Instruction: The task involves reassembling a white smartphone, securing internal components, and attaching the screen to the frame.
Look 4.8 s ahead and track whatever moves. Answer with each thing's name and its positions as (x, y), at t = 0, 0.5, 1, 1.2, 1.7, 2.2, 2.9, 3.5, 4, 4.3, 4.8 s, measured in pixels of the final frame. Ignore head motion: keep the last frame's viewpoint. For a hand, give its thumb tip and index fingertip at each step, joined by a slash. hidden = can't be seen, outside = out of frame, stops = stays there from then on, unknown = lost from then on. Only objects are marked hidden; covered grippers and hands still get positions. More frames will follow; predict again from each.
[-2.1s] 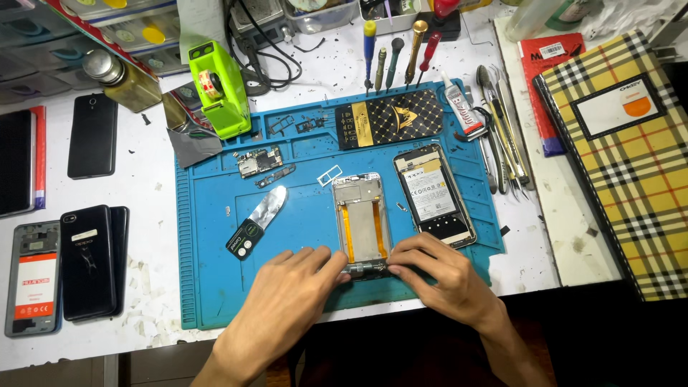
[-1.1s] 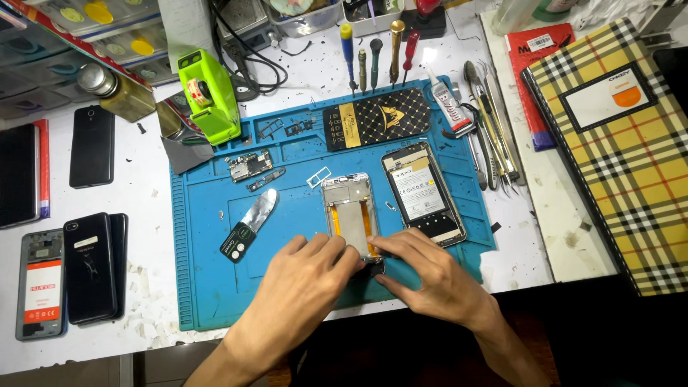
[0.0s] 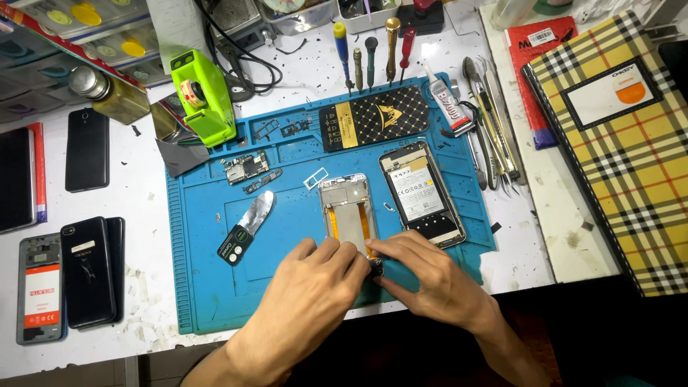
silver precision screwdriver: hidden hidden hidden hidden hidden (327, 252) (267, 260) stops
black speaker module: (374, 268) (374, 268) (374, 268) (374, 268) (374, 268) (374, 268) (374, 268) (366, 272) (252, 248) (249, 253) (249, 253)
left hand: (344, 271)/(352, 270) (372, 264)/(370, 262) (379, 271)/(384, 264) (376, 268)/(381, 259) (374, 270)/(383, 258) (325, 262)/(308, 264) (311, 272)/(296, 252) (335, 273)/(330, 265) (236, 265)/(226, 256) (297, 264)/(288, 254) (357, 272)/(351, 260)
right hand: (377, 279)/(368, 243) (390, 274)/(381, 259) (387, 279)/(379, 243) (386, 280)/(376, 241) (380, 281)/(374, 243) (375, 285)/(371, 232) (366, 281)/(358, 239) (366, 286)/(362, 245) (363, 285)/(355, 242) (362, 280)/(356, 240) (367, 272)/(363, 243)

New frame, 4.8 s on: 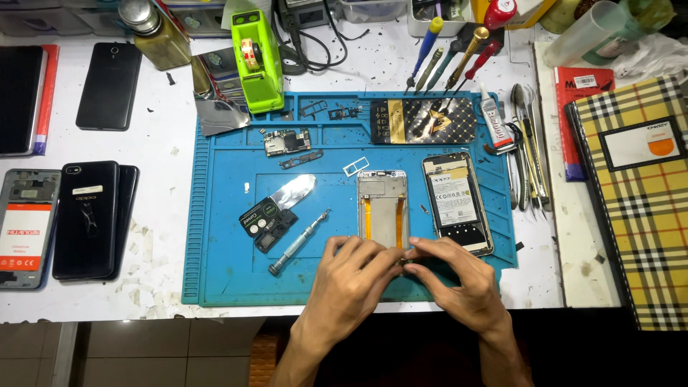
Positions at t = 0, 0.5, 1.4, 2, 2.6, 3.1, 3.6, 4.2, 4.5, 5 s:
orange flex cable: (399, 223) (402, 224) (414, 248) (441, 277) (437, 276) (447, 281) (460, 285) (466, 314) (453, 302) (461, 302)
small green circuit board: (400, 259) (401, 251) (415, 262) (430, 258) (434, 263) (441, 265) stops
left hand: (401, 266)/(397, 253) (395, 253)/(393, 251) (419, 270)/(420, 257) (434, 266)/(434, 260) (442, 266)/(437, 271) (448, 270)/(444, 273) (447, 272)/(442, 271) (453, 267)/(446, 266) stops
right hand: (406, 268)/(412, 239) (403, 269)/(412, 229) (422, 265)/(423, 252) (434, 264)/(437, 250) (449, 263)/(452, 258) (456, 267)/(460, 264) (453, 267)/(453, 264) (450, 268)/(459, 263) (451, 269)/(464, 258) (450, 266)/(457, 247)

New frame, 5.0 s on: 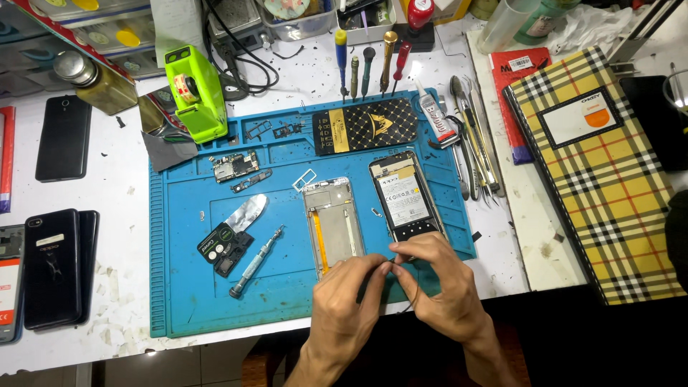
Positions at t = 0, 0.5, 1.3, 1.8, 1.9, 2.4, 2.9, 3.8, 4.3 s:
orange flex cable: (412, 301) (424, 297) (433, 288) (460, 255) (463, 234) (405, 187) (357, 175) stops
small green circuit board: (390, 262) (389, 258) (378, 241) (374, 231) stops
left hand: (388, 266)/(385, 263) (388, 263)/(386, 261) (378, 242)/(376, 243) (376, 240)/(369, 218) (354, 241)/(349, 224) (290, 251)/(291, 243) (286, 254)/(287, 245) (287, 253)/(288, 245) (291, 253)/(292, 244)
right hand: (394, 266)/(393, 247) (395, 261)/(402, 233) (409, 261)/(419, 225) (439, 241)/(445, 230) (454, 222)/(450, 220) (424, 193)/(439, 214) (380, 195)/(390, 231) (387, 231)/(409, 187) (400, 227)/(424, 184)

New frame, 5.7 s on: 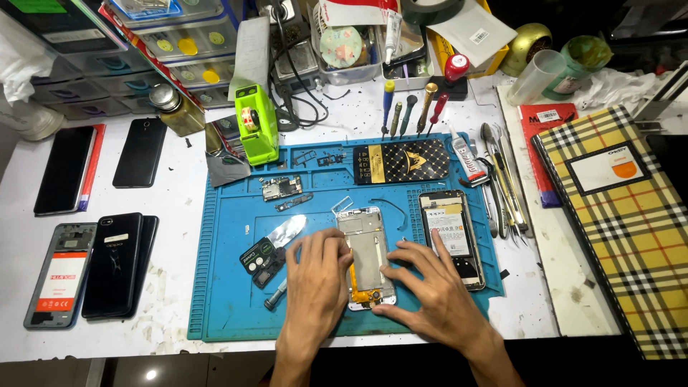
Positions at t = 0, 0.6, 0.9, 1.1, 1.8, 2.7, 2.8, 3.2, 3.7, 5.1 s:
white smartphone frame with screen: (365, 258) (366, 258) (364, 257) (364, 257) (375, 242) (398, 262) (401, 260) (405, 260) stops
metal pry blade with black handle: (272, 243) (272, 243) (272, 243) (272, 243) (272, 243) (267, 244) (262, 238) (253, 240) (216, 239) (373, 254)
left hand: (347, 254)/(344, 254) (348, 235)/(342, 232) (347, 266)/(337, 271) (352, 268)/(339, 266) (371, 281)/(360, 257) (267, 256)/(257, 248) (259, 250)/(254, 253) (263, 254)/(245, 263) (233, 237)/(229, 242) (368, 264)/(366, 271)
right hand: (373, 312)/(384, 273) (372, 312)/(385, 275) (371, 312)/(380, 269) (372, 312)/(380, 268) (369, 282)/(368, 237) (422, 247)/(377, 230) (429, 244)/(380, 229) (432, 241)/(382, 231) (435, 239)/(383, 232) (440, 258)/(406, 232)

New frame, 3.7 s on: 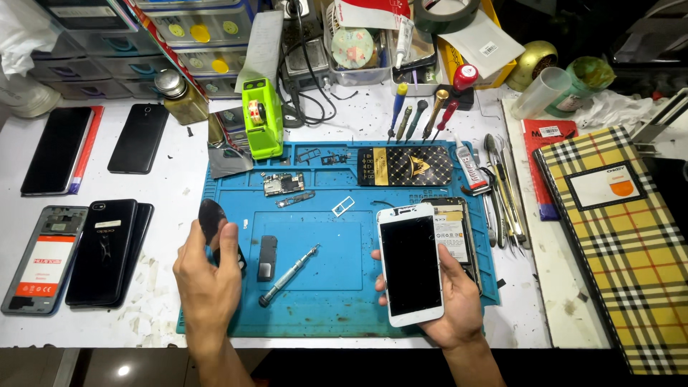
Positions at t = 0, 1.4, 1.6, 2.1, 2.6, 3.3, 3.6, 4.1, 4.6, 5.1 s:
white smartphone frame with screen: (411, 264) (410, 267) (414, 266) (413, 271) (409, 275) (411, 277) (409, 278) (407, 284) (413, 288) (423, 288)
metal pry blade with black handle: (217, 231) (376, 256) (378, 259) hidden hidden hidden hidden hidden hidden hidden
left hand: (237, 230)/(231, 235) (373, 265)/(370, 272) (372, 268)/(371, 277) (372, 268)/(369, 277) (374, 267)/(371, 277) (369, 264)/(370, 283) (370, 263)/(369, 279) (364, 260)/(362, 281) (360, 262)/(358, 286) (370, 271)/(371, 293)
right hand: (440, 244)/(388, 234) (445, 263)/(411, 236) (448, 258)/(399, 237) (447, 269)/(408, 244) (443, 280)/(409, 260) (444, 278)/(413, 279) (446, 281)/(417, 263) (445, 303)/(433, 279) (444, 292)/(423, 277) (457, 278)/(397, 273)

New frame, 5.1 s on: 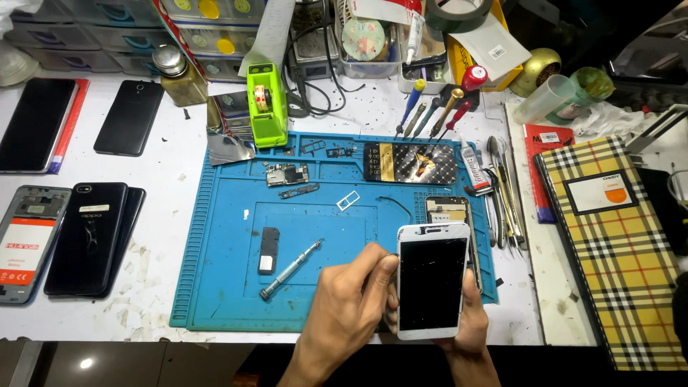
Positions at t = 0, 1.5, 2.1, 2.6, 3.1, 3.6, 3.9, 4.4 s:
white smartphone frame with screen: (432, 282) (424, 285) (441, 288) (441, 287) (435, 286) (421, 288) (415, 285) (415, 284)
left hand: (393, 262)/(391, 284) (393, 272)/(388, 282) (404, 282)/(403, 299) (406, 282)/(404, 303) (393, 276)/(392, 291) (378, 266)/(376, 280) (376, 256)/(377, 275) (376, 250)/(380, 272)
right hand: (467, 273)/(407, 266) (462, 285)/(429, 266) (476, 272)/(404, 278) (468, 265)/(405, 290) (472, 274)/(421, 260) (459, 291)/(424, 277) (425, 275)/(402, 253) (456, 282)/(391, 271)

